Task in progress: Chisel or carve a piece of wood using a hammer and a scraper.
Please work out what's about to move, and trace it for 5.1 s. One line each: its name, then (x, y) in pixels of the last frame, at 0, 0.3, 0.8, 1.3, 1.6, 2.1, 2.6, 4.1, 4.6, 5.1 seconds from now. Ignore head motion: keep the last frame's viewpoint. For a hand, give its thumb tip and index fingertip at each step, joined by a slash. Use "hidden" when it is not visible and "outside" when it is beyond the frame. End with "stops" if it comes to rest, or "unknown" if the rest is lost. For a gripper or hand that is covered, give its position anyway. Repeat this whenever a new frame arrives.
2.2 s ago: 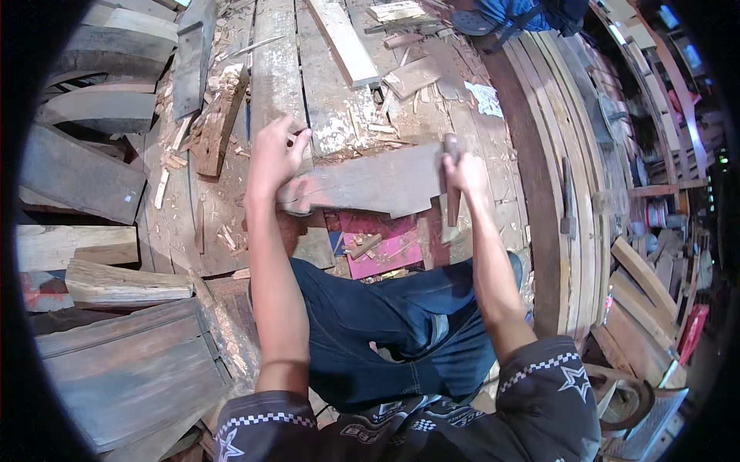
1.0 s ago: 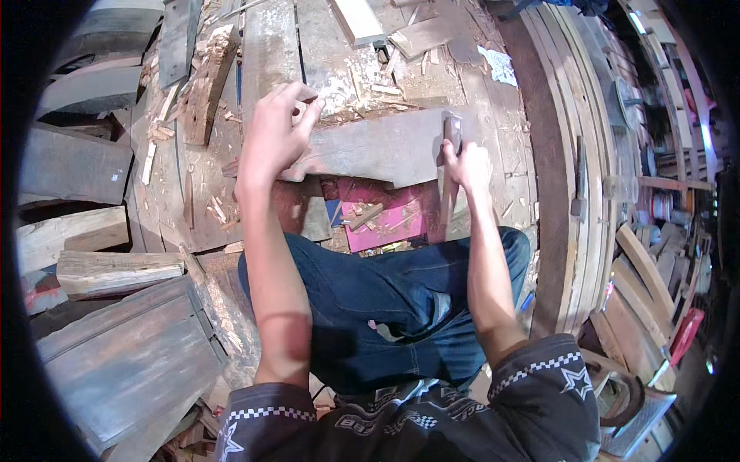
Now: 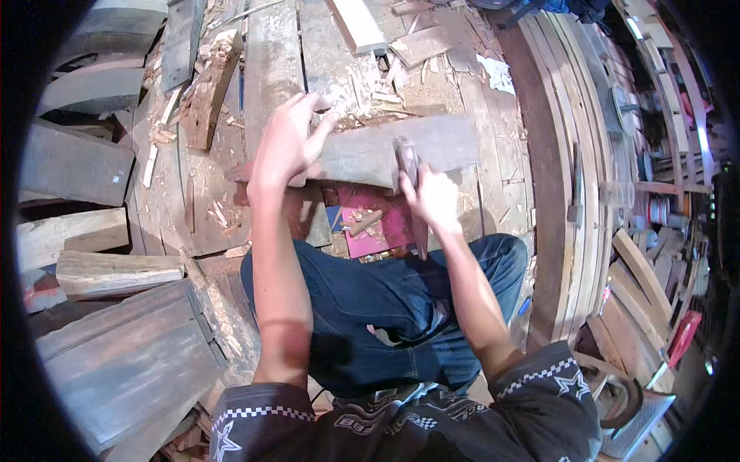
wooden-handled hammer: (410, 179) (400, 141) (391, 129) (401, 154) (395, 154) (460, 151) (479, 160) (402, 161) (448, 161) (412, 153)
left hand: (334, 114)/(322, 108) (334, 114)/(322, 106) (327, 135)/(315, 110) (324, 162)/(306, 149) (320, 157)/(305, 154) (332, 156)/(308, 160) (316, 137)/(298, 125) (305, 132)/(285, 121) (306, 132)/(285, 122) (297, 133)/(278, 124)
right hand: (403, 177)/(420, 178) (389, 136)/(409, 136) (382, 118)/(401, 118) (390, 141)/(409, 144) (386, 144)/(404, 145) (455, 135)/(470, 147) (475, 145)/(491, 153) (394, 145)/(413, 155) (442, 147)/(459, 158) (407, 141)/(424, 152)

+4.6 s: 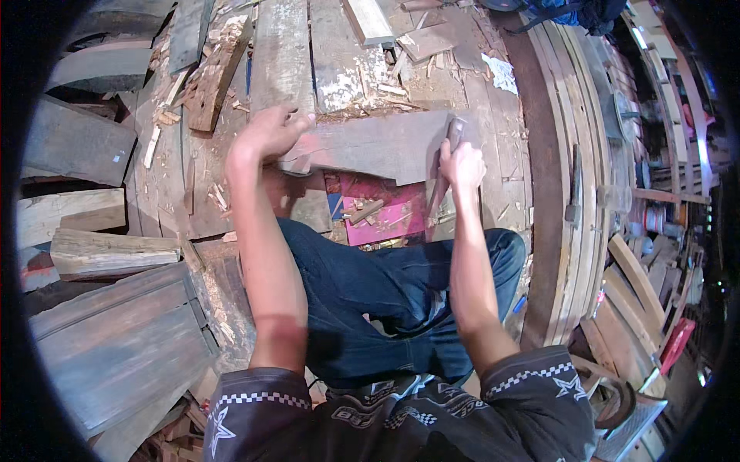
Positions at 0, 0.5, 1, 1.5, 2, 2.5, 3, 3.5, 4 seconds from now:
wooden-handled hammer: (450, 155) (416, 145) (359, 148) (371, 150) (434, 163) (437, 167) (447, 173) (397, 159) (359, 145)
left hand: (314, 118)/(292, 108) (304, 118)/(285, 110) (310, 115)/(293, 108) (312, 119)/(294, 109) (315, 116)/(299, 106) (308, 119)/(288, 111) (302, 117)/(283, 110) stops
right hand: (445, 141)/(461, 153) (411, 133)/(427, 145) (351, 135)/(369, 141) (365, 137)/(380, 149) (429, 154)/(445, 167) (431, 158)/(445, 170) (443, 161)/(456, 175) (393, 149)/(409, 156) (350, 134)/(369, 137)

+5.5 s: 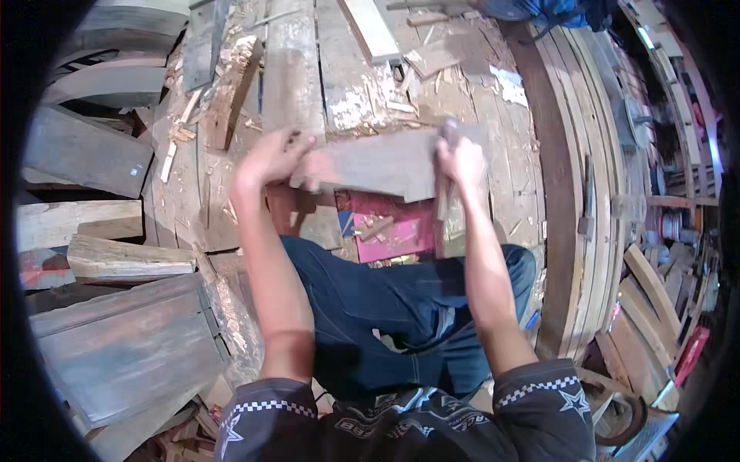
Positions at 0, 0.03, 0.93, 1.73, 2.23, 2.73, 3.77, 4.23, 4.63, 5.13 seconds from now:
wooden-handled hammer: (447, 157) (459, 158) (387, 167) (429, 169) (380, 169) (393, 168) (456, 184) (459, 198) (488, 176) (397, 192)
tapered grey wooden plank with red paint: (382, 164) (388, 163) (375, 161) (373, 165) (378, 163) (375, 163) (377, 163) (389, 165) (406, 159) (418, 147)
left hand: (314, 139)/(298, 134) (315, 139)/(300, 133) (318, 136)/(298, 128) (307, 139)/(290, 131) (309, 136)/(293, 130) (321, 137)/(302, 127) (284, 144)/(271, 160) (303, 146)/(289, 160) (346, 152)/(326, 168) (327, 148)/(310, 145)
right hand: (436, 142)/(450, 150) (454, 143)/(469, 151) (378, 156)/(397, 165) (424, 153)/(446, 165) (374, 159)/(392, 165) (384, 158)/(402, 164) (447, 171)/(466, 184) (472, 185)/(462, 191) (501, 163)/(492, 169) (388, 187)/(406, 187)

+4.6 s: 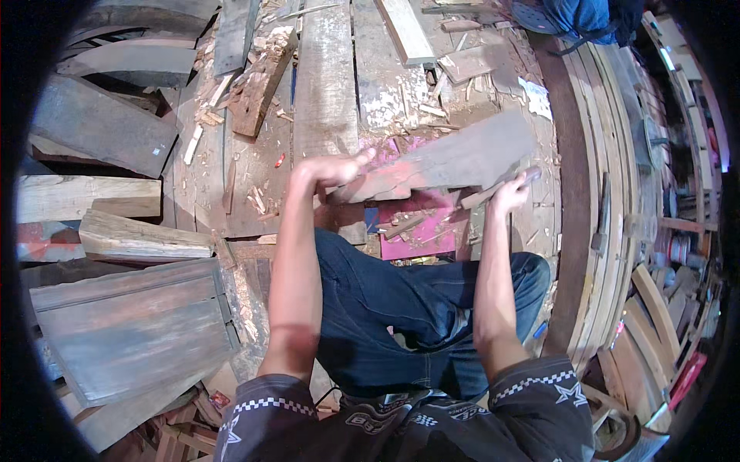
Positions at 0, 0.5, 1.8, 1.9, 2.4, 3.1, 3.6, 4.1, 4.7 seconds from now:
wooden-handled hammer: (509, 185) (424, 194) (411, 181) (422, 174) (371, 206) (367, 199) (359, 211) (371, 218) (399, 193)
tapered grey wooden plank with red paint: (437, 162) (451, 147) stops
left hand: (380, 151)/(355, 164) (358, 145)/(340, 140) (368, 127)/(352, 118) (370, 122)/(355, 115) (370, 108)/(357, 101) (368, 106)/(354, 109) (360, 108)/(347, 106) (360, 110)/(345, 106) (351, 110)/(338, 108)
right hand: (522, 173)/(513, 178) (416, 188)/(433, 189) (400, 172)/(417, 175) (412, 164)/(428, 168) (367, 209)/(380, 198) (360, 198)/(377, 190) (356, 213)/(370, 210) (366, 221)/(383, 216) (390, 188)/(412, 190)

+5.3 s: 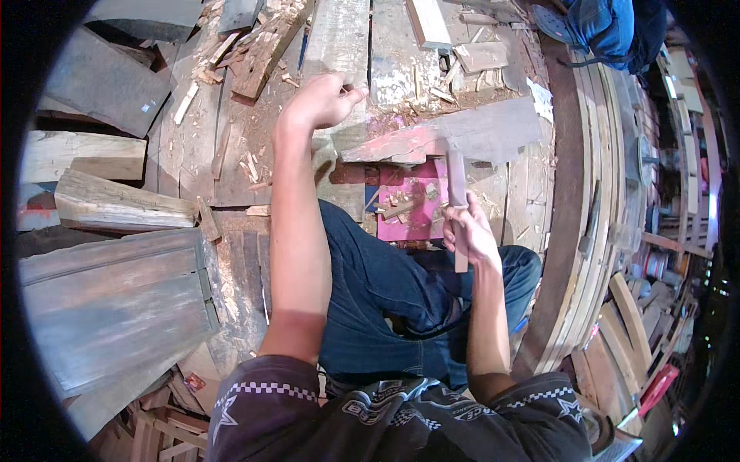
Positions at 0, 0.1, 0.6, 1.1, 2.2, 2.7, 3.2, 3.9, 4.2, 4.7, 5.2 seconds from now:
wooden-handled hammer: (458, 194) (451, 184) (420, 171) (441, 161) (473, 188) (473, 188) (466, 183) (473, 181) (471, 179) (472, 180) (466, 181)
left hand: (366, 93)/(346, 89) (365, 95)/(346, 92) (364, 95)/(345, 97) (364, 97)/(344, 94) (379, 128)/(362, 94) (357, 158)/(355, 118) (390, 156)/(388, 102) (405, 148)/(398, 104) (402, 148)/(402, 104) (397, 152)/(407, 106) (412, 152)/(410, 104)
right hand: (454, 202)/(453, 191) (449, 208)/(454, 182) (422, 196)/(435, 197) (430, 178)/(441, 180) (469, 201)/(462, 203) (466, 207)/(460, 208) stops

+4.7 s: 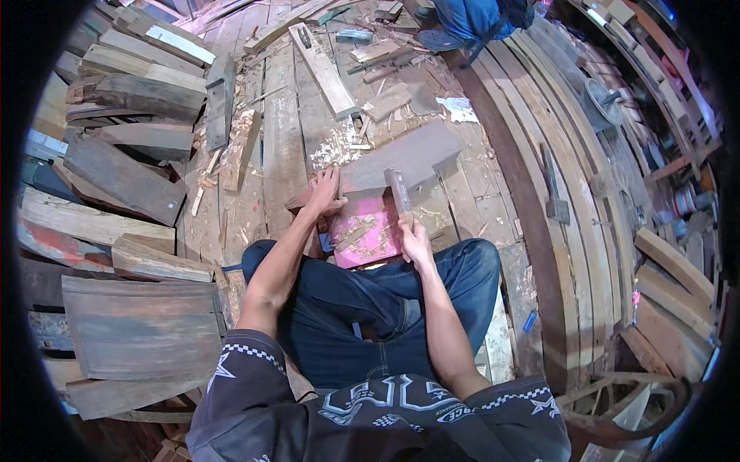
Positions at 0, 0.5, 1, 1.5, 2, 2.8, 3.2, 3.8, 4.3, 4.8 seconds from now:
wooden-handled hammer: (401, 200) (398, 203) (397, 206) (399, 206) (398, 205) (431, 191) (428, 190) (430, 189) stops
left hand: (344, 202)/(337, 166) (350, 198)/(338, 163) (353, 200)/(345, 161) (354, 203)/(347, 161) (328, 189)/(312, 176) (346, 205)/(336, 164) (352, 211)/(341, 162) (351, 206)/(343, 166) (354, 203)/(345, 166) (351, 199)/(347, 165)
right hand: (402, 222)/(402, 224) (400, 222)/(402, 226) (399, 226)/(403, 228) (399, 228)/(406, 231) (403, 226)/(412, 226) (422, 208)/(429, 210) (423, 206)/(431, 210) stops

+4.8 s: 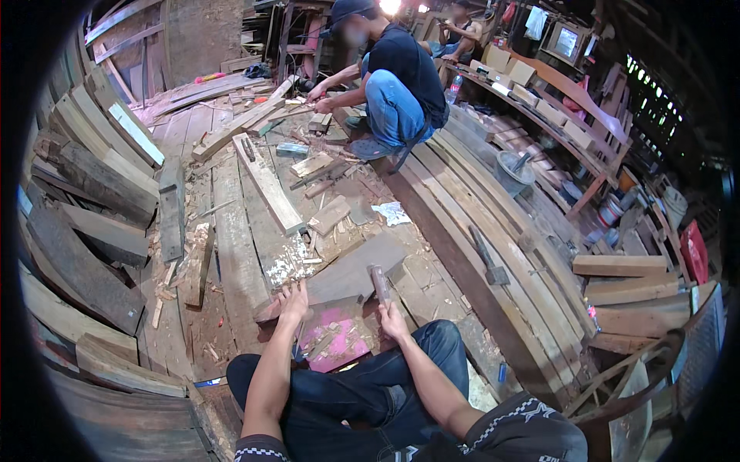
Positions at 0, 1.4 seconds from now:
left hand: (309, 310)/(301, 279) (304, 295)/(302, 278)

